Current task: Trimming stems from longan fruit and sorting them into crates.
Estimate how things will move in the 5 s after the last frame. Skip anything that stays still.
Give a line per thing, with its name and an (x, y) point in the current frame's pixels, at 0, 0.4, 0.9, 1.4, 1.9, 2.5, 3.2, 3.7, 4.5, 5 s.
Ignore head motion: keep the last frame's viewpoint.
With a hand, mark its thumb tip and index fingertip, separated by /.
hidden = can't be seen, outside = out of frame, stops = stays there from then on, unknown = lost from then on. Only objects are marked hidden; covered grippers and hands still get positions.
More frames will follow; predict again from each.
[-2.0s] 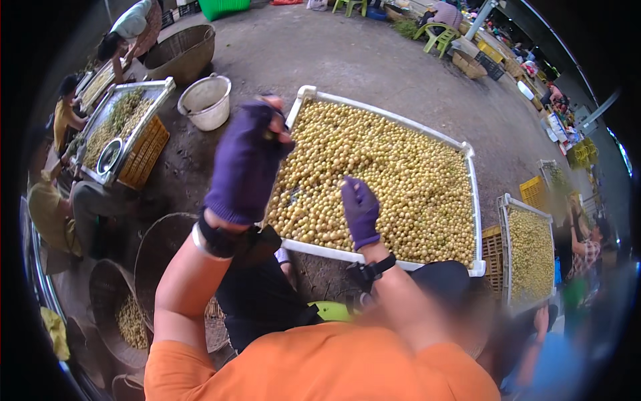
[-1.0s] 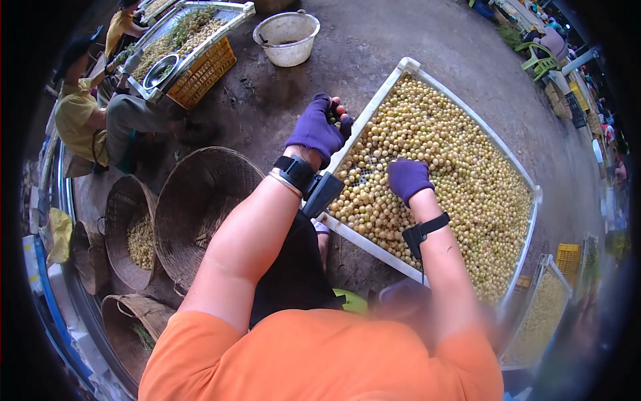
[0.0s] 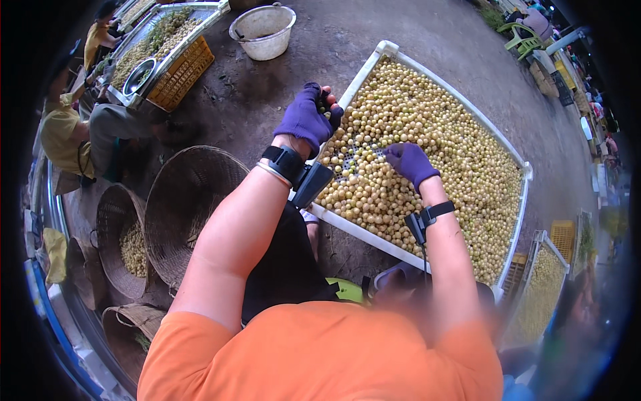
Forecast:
handful of longans: (325, 104) (335, 110) (348, 117) (349, 117) (355, 119) (355, 118) (348, 121) (352, 121) hidden hidden
single yellow longan: hidden hidden hidden hidden hidden hidden (391, 149) (372, 138) (400, 134) hidden
left hand: (317, 85)/(326, 90) (327, 91)/(336, 97) (342, 97)/(350, 104) (342, 97)/(352, 104) (346, 96)/(355, 105) (343, 94)/(356, 105) (346, 99)/(355, 106) (345, 97)/(352, 106) (386, 152)/(388, 146) (397, 148)/(397, 153)
right hand: (388, 154)/(387, 155) (383, 141)/(380, 145) (393, 132)/(393, 121) (368, 148)/(363, 143) (365, 171)/(365, 175) (369, 172)/(367, 172) (401, 141)/(402, 130) (375, 144)/(374, 136) (403, 138)/(408, 127) (406, 139)/(412, 131)

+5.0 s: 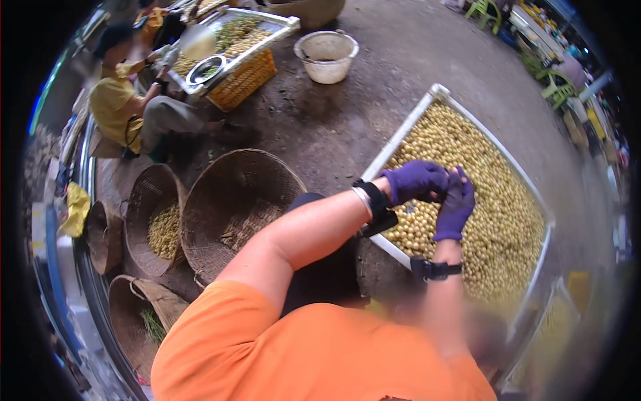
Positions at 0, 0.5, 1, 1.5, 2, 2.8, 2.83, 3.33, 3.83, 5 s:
handful of longans: hidden hidden hidden hidden hidden (399, 148) (399, 147) (401, 144) (406, 159) (414, 153)
left hand: (443, 182)/(442, 186) (432, 175)/(435, 178) (412, 202)/(429, 196) (418, 200)/(433, 198) (432, 193)/(429, 197) (406, 125)/(408, 132) (406, 124)/(407, 132) (406, 121)/(409, 130) (413, 135)/(419, 145) (415, 137)/(419, 140)
right hand: (450, 175)/(455, 169) (441, 173)/(438, 165) (422, 189)/(439, 170) (430, 201)/(441, 186) (434, 207)/(442, 191) (416, 190)/(415, 176) (414, 189)/(413, 175) (397, 189)/(395, 190) (407, 178)/(414, 160) (431, 166)/(430, 157)

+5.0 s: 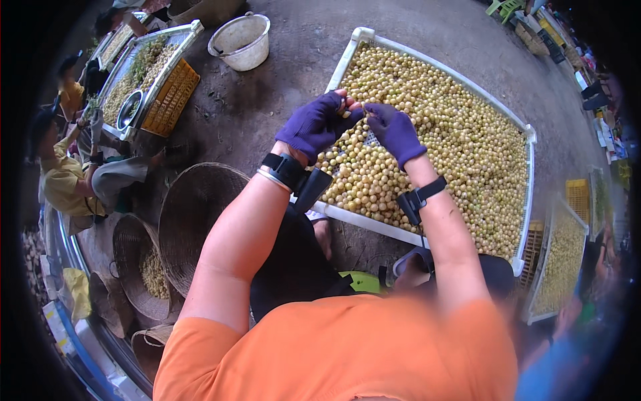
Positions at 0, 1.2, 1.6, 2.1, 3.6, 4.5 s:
handful of longans: (344, 110) (365, 139) (362, 141) (359, 134) hidden hidden
left hand: (337, 92)/(345, 94) (366, 128)/(372, 127) (361, 121)/(368, 128) (357, 108)/(367, 117) (372, 126)/(403, 160) (392, 168)/(398, 164)
right hand: (371, 116)/(368, 107) (455, 144)/(472, 120) (505, 354)/(557, 323) (522, 349)/(552, 314) (376, 165)/(376, 150) (379, 160)/(381, 154)

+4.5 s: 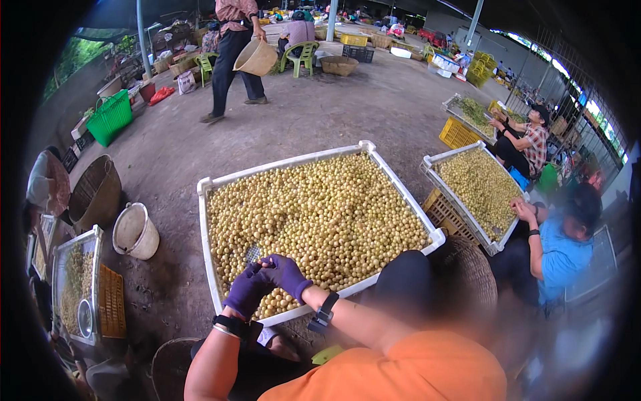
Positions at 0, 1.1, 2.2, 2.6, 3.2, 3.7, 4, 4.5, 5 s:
left hand: (266, 270)/(271, 264) (264, 277)/(267, 267) (260, 272)/(263, 277) (257, 273)/(261, 272) (222, 252)/(251, 251) (249, 256)/(252, 247) (277, 268)/(272, 267) (287, 272)/(284, 266) (296, 280)/(297, 270)
right hand: (261, 270)/(261, 265) (264, 268)/(262, 264) (460, 298)/(459, 295) (456, 257)/(456, 257) (287, 388)/(253, 379) (320, 277)/(309, 258) (309, 277)/(305, 271) (308, 280)/(300, 270) (302, 285)/(299, 281)

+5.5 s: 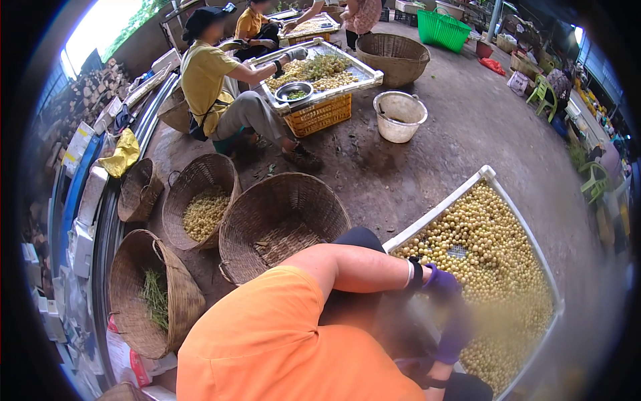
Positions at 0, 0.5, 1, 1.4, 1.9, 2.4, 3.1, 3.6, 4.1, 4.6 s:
left hand: (438, 305)/(446, 305) (466, 251)/(464, 259) (448, 296)/(440, 297) (462, 273)/(455, 278) (466, 243)/(464, 246) (463, 229)/(462, 233) (469, 233)/(465, 237) stops
right hand: (455, 309)/(458, 304) (430, 316)/(437, 311) (439, 303)/(458, 292) (472, 311)/(489, 311) (464, 327)/(469, 320) (496, 331)/(502, 328) (482, 311)/(484, 305) (466, 311)/(469, 303) (485, 315)/(483, 309) (482, 314)/(482, 310)

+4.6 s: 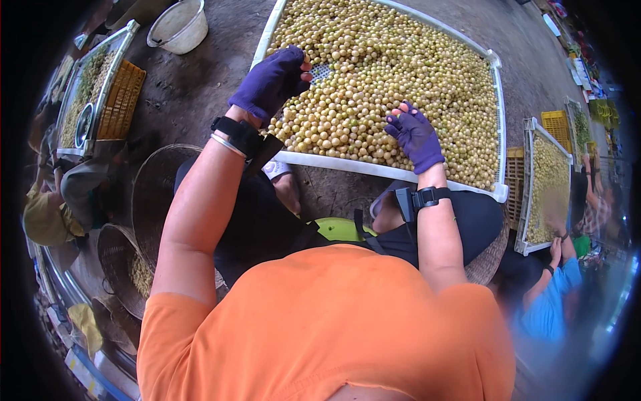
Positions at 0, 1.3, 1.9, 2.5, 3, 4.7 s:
left hand: (298, 51)/(301, 56) (300, 50)/(306, 55) (305, 52)/(308, 57) (307, 55)/(310, 59) (311, 57)/(311, 60) (341, 103)/(343, 110)
right hand: (406, 112)/(402, 107) (348, 98)/(354, 102) (377, 93)/(376, 94) (368, 101)/(363, 93) (364, 102)/(357, 96) (396, 129)/(397, 118)

